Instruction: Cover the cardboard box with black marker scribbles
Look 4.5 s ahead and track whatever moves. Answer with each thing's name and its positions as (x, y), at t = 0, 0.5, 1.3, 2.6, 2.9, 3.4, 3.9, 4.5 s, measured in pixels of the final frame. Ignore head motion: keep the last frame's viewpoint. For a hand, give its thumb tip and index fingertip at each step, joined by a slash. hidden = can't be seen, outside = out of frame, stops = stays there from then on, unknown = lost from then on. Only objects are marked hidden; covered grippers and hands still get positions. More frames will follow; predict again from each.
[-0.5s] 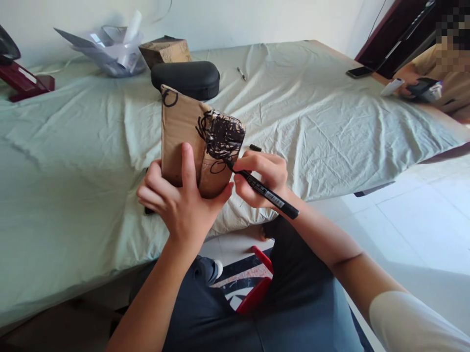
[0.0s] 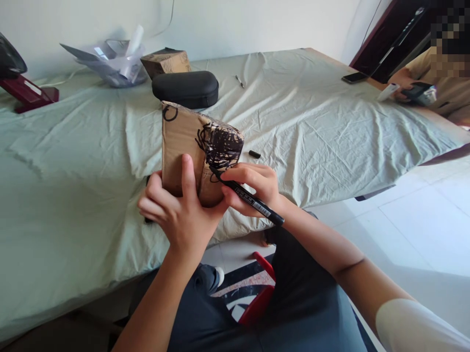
scribbled cardboard box: (200, 152) (214, 157) (216, 158) (218, 160) (214, 158) (203, 155) (200, 157) (174, 148)
black marker: (251, 200) (268, 195) (276, 187) (293, 205) (279, 205) (285, 190) (288, 156) (273, 150)
left hand: (235, 189)/(185, 156) (241, 195)/(204, 164) (246, 198)/(209, 167) (244, 201)/(218, 173) (236, 197)/(205, 166) (229, 195)/(190, 162) (222, 198)/(186, 164) (207, 180)/(143, 151)
right hand: (223, 188)/(219, 184) (237, 176)/(236, 169) (244, 165)/(245, 158) (255, 181)/(258, 187) (248, 185)/(251, 194) (258, 174)/(257, 180) (266, 138)/(270, 143) (270, 155)/(271, 149)

